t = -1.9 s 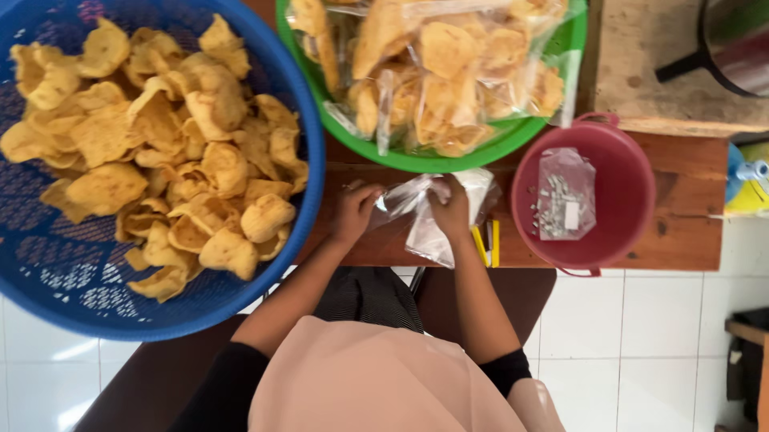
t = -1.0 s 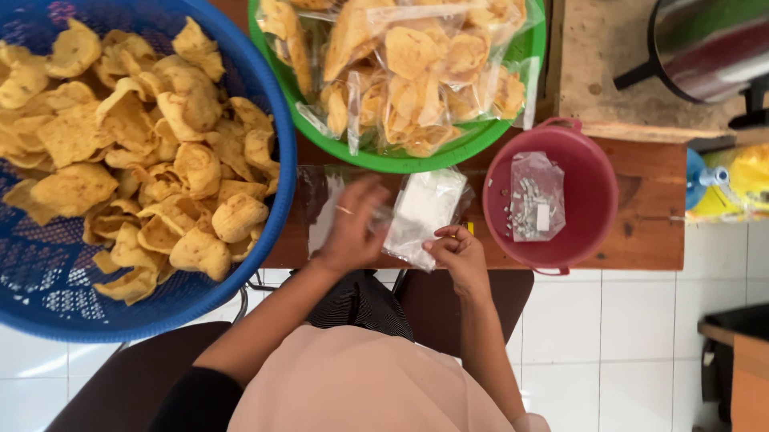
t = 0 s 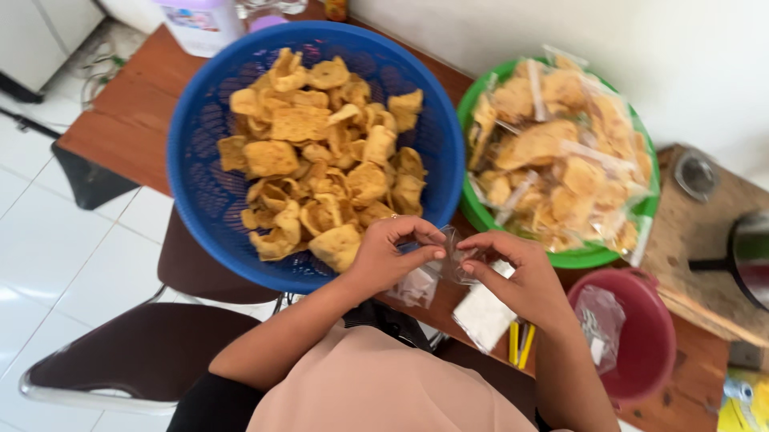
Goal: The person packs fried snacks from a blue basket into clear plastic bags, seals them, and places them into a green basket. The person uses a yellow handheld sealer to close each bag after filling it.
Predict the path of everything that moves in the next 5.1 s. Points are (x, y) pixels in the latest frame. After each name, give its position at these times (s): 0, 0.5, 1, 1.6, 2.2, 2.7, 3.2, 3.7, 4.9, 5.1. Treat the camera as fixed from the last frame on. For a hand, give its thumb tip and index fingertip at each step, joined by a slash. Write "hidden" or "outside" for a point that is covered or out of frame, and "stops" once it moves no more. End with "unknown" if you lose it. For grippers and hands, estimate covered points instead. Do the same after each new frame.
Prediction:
clear plastic bag: (449, 254) (385, 210) (282, 178) (209, 160) (217, 173) (241, 184) (291, 211) (306, 215) (303, 200) (307, 195)
curled fried cracker: (336, 247) (336, 247) (336, 247) (336, 247) (335, 246) (356, 184) (344, 176) (357, 184) (371, 178) (352, 190)
left hand: (441, 254)/(439, 240) (385, 200)/(378, 193) (303, 199)/(306, 93) (197, 194)/(226, 107) (232, 197)/(216, 140) (257, 209)/(238, 152) (295, 239)/(314, 185) (306, 240)/(323, 181) (309, 231)/(312, 164) (318, 225)/(321, 158)
right hand: (466, 268)/(464, 248) (401, 231)/(398, 221) (331, 186)/(336, 179) (249, 144)/(201, 124) (347, 238)/(307, 227) (363, 161)/(359, 174) (341, 168)/(349, 161) (354, 180)/(351, 174) (366, 167)/(366, 150) (346, 177)/(356, 153)

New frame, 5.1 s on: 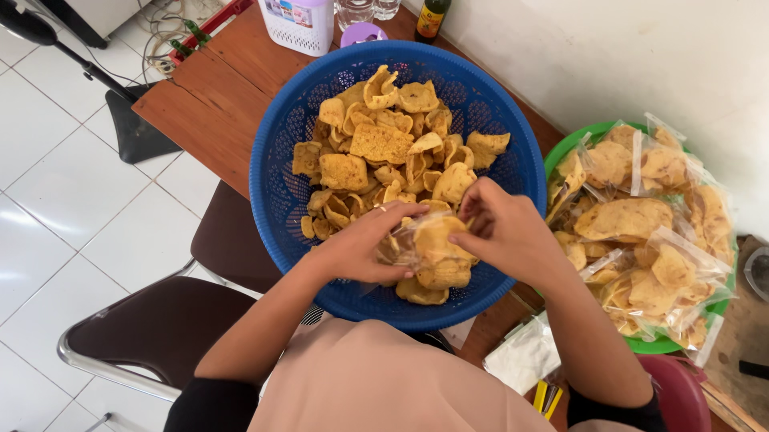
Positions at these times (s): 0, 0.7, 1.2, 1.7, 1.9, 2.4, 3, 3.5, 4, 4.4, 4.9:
clear plastic bag: (406, 244) (398, 240) (366, 251) (355, 236) (342, 206) (364, 224) (413, 254) (419, 259) (431, 260) stops
curled fried cracker: (440, 238) (416, 232) (368, 246) (353, 249) (348, 226) (367, 242) (402, 283) (409, 277) (419, 285) stops
large flat fried cracker: hidden hidden hidden hidden (408, 203) (413, 202) (473, 181) (451, 200) (489, 226) (451, 232) (451, 244)
left hand: (410, 277)/(427, 208) (398, 223)/(407, 193) (344, 229)/(381, 228) (339, 216)/(361, 217) (313, 200)/(338, 195) (330, 207)/(355, 207) (397, 266)/(409, 237) (397, 235)/(418, 237) (414, 244)/(436, 242) (412, 234)/(431, 234) (409, 236)/(432, 235)
right hand: (452, 237)/(467, 213) (429, 209)/(420, 197) (399, 221)/(386, 212) (399, 234)/(386, 218) (430, 198)/(428, 195) (428, 214)/(418, 203) (496, 184)/(495, 175) (473, 197)/(476, 184) (493, 216)/(486, 203) (454, 217)/(452, 197) (453, 228)/(449, 213)

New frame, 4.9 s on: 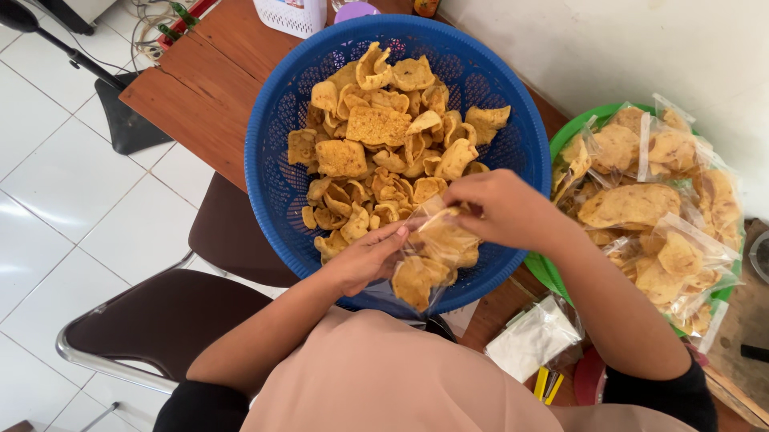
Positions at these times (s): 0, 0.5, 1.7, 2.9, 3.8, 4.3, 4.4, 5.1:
clear plastic bag: (429, 254) (430, 242) (428, 248) (413, 249) (416, 258) (404, 264) (409, 253) (424, 266)
curled fried cracker: (417, 281) (413, 272) (414, 277) (399, 277) (401, 299) (388, 302) (392, 283) (408, 302)
large flat fried cracker: (448, 236) (493, 163) (447, 203) (422, 238) (425, 249) (413, 250) (424, 236) (433, 247)
left hand: (405, 229)/(428, 226) (408, 233)/(429, 223) (405, 225)/(425, 233) (404, 244)/(426, 233) (404, 206)/(440, 200) (401, 213)/(432, 208) (393, 222)/(427, 213) (414, 278)/(433, 264)
right hand: (450, 220)/(446, 205) (492, 183)/(516, 111) (466, 191)/(476, 176) (440, 244)/(443, 222) (446, 245)/(448, 224) (442, 246)/(443, 227) (448, 231)/(455, 216) (454, 236)/(451, 217)

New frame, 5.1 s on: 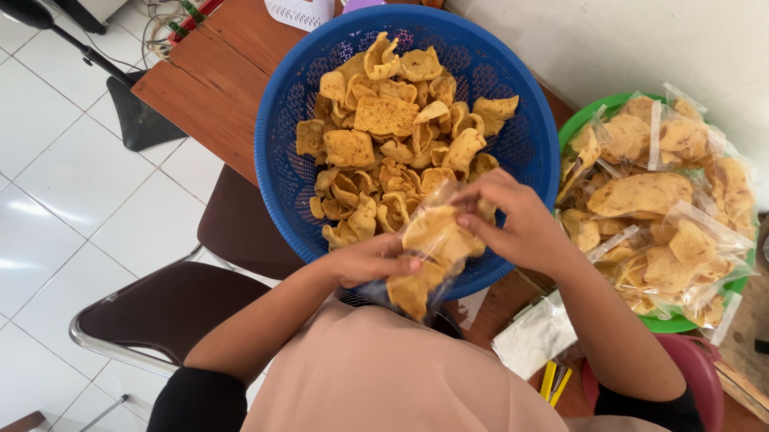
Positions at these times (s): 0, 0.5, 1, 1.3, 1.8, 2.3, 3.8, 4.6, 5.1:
clear plastic bag: (428, 254) (425, 262) (391, 224) (305, 180) (288, 169) (326, 181) (421, 228) (426, 239) (423, 248)
curled fried cracker: (411, 290) (412, 300) (377, 266) (313, 229) (304, 222) (322, 230) (396, 271) (404, 276) (399, 282)
large flat fried cracker: (437, 235) (429, 261) (398, 222) (309, 185) (293, 177) (324, 188) (423, 233) (426, 243) hidden
small fried cracker: hidden hidden hidden hidden (457, 199) (471, 191) (446, 185) (440, 225) (424, 256)
left hand: (418, 267)/(437, 254) (410, 234)/(430, 230) (386, 239)/(403, 208) (288, 190)/(318, 154) (247, 166)/(311, 151) (287, 170)/(351, 171) (394, 212)/(434, 224) (399, 208)/(442, 226) (409, 218)/(446, 219)
right hand: (458, 223)/(456, 204) (443, 246)/(433, 227) (426, 201)/(422, 180) (436, 193)/(433, 187) (454, 224)/(443, 205) (475, 191)/(475, 182) (464, 190)/(457, 157) (458, 220)/(449, 207) (454, 260)/(446, 249)

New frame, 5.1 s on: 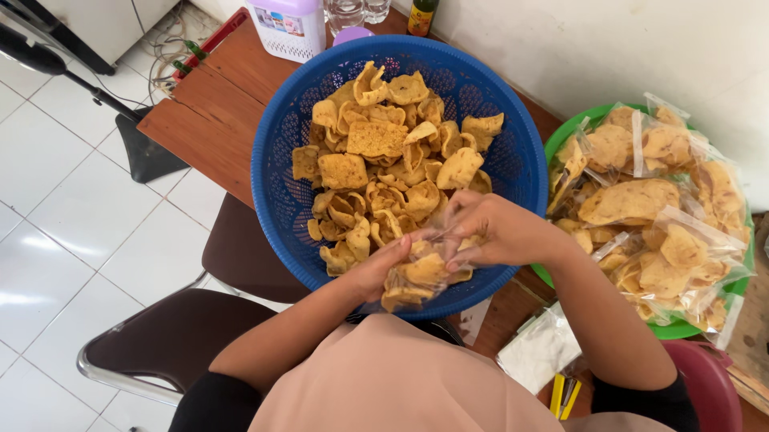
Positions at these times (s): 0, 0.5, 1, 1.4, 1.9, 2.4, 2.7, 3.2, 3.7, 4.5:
clear plastic bag: (423, 262) (429, 265) (425, 246) (454, 238) (460, 244) (447, 240) (430, 235) (424, 221) (419, 226) (427, 226)
curled fried cracker: (402, 296) (414, 291) (416, 284) (439, 276) (441, 277) (434, 279) (419, 274) (414, 260) (412, 261) (419, 259)
small fried cracker: (424, 269) (425, 270) (426, 244) (457, 245) (462, 243) (447, 242) (430, 235) (423, 222) (418, 228) (428, 226)
sealed bag of crackers: (608, 145) (608, 145) (608, 145) (608, 145) (608, 145) (608, 145) (608, 145) (608, 145) (585, 149) (632, 129)
left hand: (408, 234)/(444, 232) (424, 237)/(449, 238) (412, 192)/(452, 211) (455, 221)/(467, 211) (455, 209)/(468, 205) (436, 213)/(454, 217) (417, 202)/(434, 211) (409, 191)/(424, 197) (403, 199)/(415, 206) (413, 198)/(428, 200)
right hand: (452, 270)/(445, 260) (448, 268)/(438, 249) (486, 217)/(473, 218) (489, 207)/(503, 177) (502, 232)/(492, 230) (556, 186)/(577, 181) (589, 164)/(603, 154) (585, 174)/(602, 164) (571, 134)/(573, 120) (701, 125)/(676, 105)

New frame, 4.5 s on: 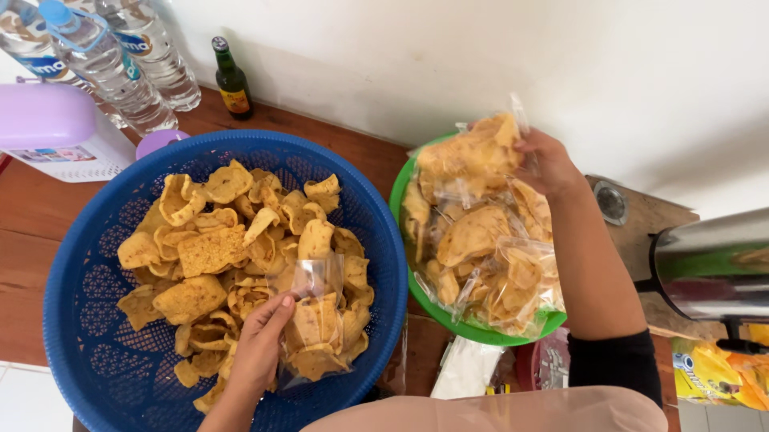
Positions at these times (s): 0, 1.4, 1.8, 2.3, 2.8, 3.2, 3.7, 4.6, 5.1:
clear plastic bag: (315, 322) (364, 313) (364, 320) (369, 336) (371, 347) (372, 352) (345, 304) (57, 347) (41, 343)
curled fried cracker: (317, 362) (371, 365) (362, 356) (372, 374) (368, 385) (367, 389) (336, 346) (125, 381) (93, 392)
large flat fried cracker: hidden (375, 309) (373, 318) (371, 327) (373, 340) (373, 343) (342, 298) (72, 349) (53, 349)
sealed bag of crackers: (469, 160) (449, 221) stops
left hand: (289, 300)/(308, 291) (354, 279)/(369, 264) (351, 280)/(355, 269) (345, 276)/(356, 274) (365, 298)/(365, 289) (360, 298)/(362, 291) (338, 325)/(350, 255) outside/(53, 317) outside/(69, 295)
right hand: (519, 144)/(495, 129) (396, 265)/(392, 269) (398, 281)/(393, 281) (403, 276)/(393, 269) (406, 293)/(401, 286) (407, 297)/(403, 289) (387, 260)/(389, 252) (238, 302)/(235, 295) (241, 351)/(233, 336)

